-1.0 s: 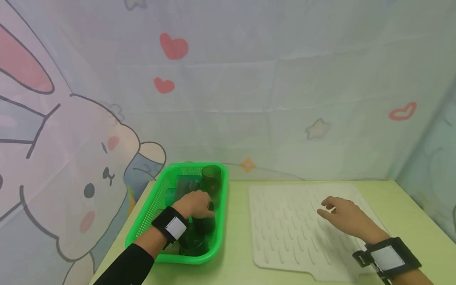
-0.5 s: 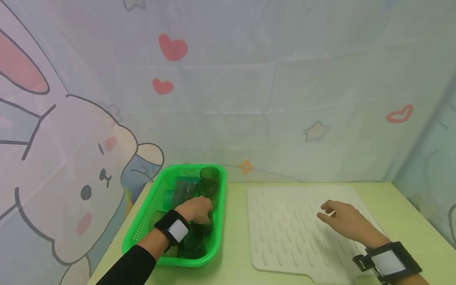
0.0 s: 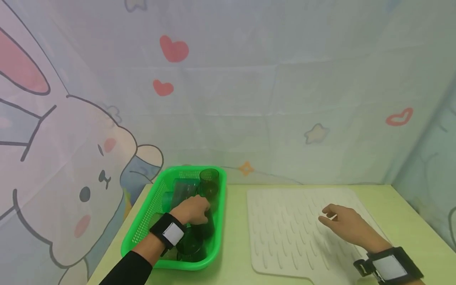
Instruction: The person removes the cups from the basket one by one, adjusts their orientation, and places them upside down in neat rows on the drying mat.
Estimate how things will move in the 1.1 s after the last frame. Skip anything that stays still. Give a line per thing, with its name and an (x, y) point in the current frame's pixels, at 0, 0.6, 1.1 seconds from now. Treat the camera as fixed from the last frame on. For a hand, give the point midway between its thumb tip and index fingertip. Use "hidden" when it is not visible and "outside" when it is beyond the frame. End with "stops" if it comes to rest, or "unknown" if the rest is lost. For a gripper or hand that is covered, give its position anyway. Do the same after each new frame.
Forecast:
smoky gray plastic cup: (204, 222) (206, 202) (225, 197)
left hand: (210, 208) (208, 196) (225, 197)
right hand: (318, 210) (313, 209) (302, 206)

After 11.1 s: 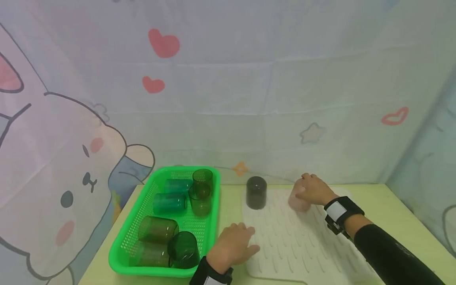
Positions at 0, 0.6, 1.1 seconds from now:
left hand: (259, 233) (259, 233) (247, 234)

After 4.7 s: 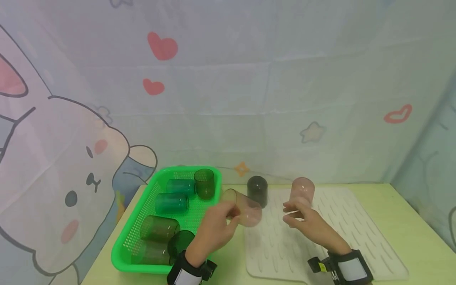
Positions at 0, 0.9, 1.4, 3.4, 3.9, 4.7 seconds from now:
pink translucent cup: (242, 207) (275, 207) (283, 212) (339, 193) stops
left hand: (245, 211) (270, 204) (261, 206) (257, 219) (258, 224) (233, 212)
right hand: (284, 206) (285, 198) (292, 200) (332, 184) (332, 187) (318, 202)

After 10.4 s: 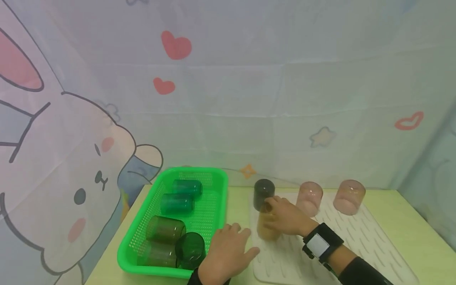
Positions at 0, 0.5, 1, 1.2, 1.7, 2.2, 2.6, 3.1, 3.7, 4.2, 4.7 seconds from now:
smoky gray plastic cup: (190, 251) (190, 251) (190, 251) (190, 251) (190, 251) (190, 251) (195, 245) (200, 232) (206, 211) (236, 204) (276, 213)
left hand: (258, 235) (258, 235) (258, 236) (254, 235) (230, 233) (205, 246) (204, 233) (207, 225) (209, 209) (235, 205) (266, 210)
right hand: (267, 206) (264, 204) (286, 207) (300, 214) (313, 217) (313, 217) (315, 217) (316, 218) (315, 217) (311, 214) (301, 210)

